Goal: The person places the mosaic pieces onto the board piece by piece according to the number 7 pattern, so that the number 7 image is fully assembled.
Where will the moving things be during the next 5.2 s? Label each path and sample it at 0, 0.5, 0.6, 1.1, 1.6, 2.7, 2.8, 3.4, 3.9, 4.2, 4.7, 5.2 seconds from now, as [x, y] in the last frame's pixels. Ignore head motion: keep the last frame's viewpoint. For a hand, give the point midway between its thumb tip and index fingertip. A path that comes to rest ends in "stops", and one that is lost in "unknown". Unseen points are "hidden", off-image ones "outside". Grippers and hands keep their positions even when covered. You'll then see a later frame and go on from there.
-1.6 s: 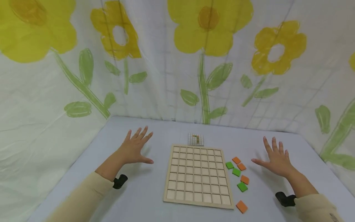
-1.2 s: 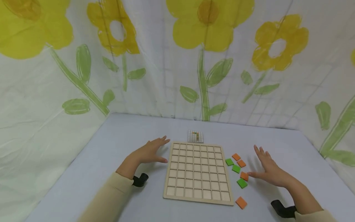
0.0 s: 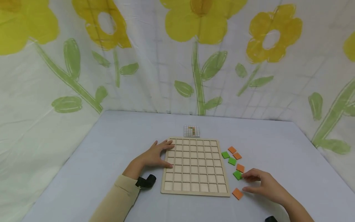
orange square tile: [237, 194] [237, 194] [237, 194] [237, 194] [239, 195] [216, 163] [211, 162] [197, 151] [189, 146] [186, 143] [186, 148] [186, 148]
right hand: [239, 184] [238, 188] [237, 190] [235, 194] [238, 196] [214, 165] [210, 163] [195, 152] [187, 146] [184, 144] [184, 148] [184, 149]

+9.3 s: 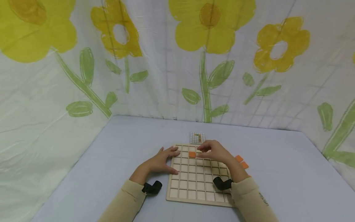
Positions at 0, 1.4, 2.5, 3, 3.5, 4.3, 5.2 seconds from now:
right hand: [195, 153] [232, 167] [241, 178] [244, 181] [244, 186] [243, 188] [242, 183]

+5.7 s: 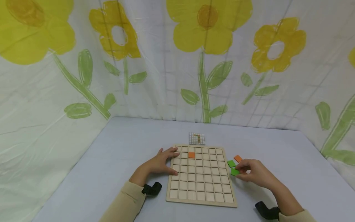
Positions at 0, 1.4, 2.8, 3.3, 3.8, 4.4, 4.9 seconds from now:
green square tile: [235, 172] [206, 153] [199, 155] stops
right hand: [233, 175] [205, 154] [197, 156] stops

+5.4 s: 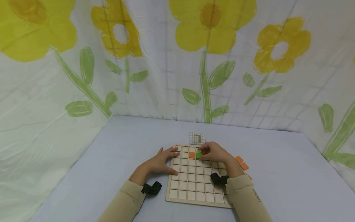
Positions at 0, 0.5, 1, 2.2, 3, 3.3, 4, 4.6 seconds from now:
orange square tile: [250, 178] [250, 178] [250, 178] [247, 178] [249, 178] [245, 171] [219, 158] [207, 155]
right hand: [197, 155] [203, 154] [221, 164] [245, 180] [247, 180] [243, 173] [217, 158] [205, 155]

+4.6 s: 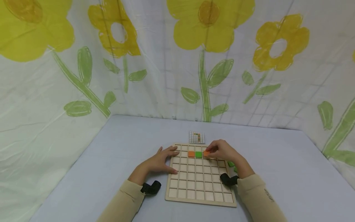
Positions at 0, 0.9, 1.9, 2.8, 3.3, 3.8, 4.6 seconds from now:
right hand: [204, 154] [204, 155] [207, 153] [229, 163] [238, 170] stops

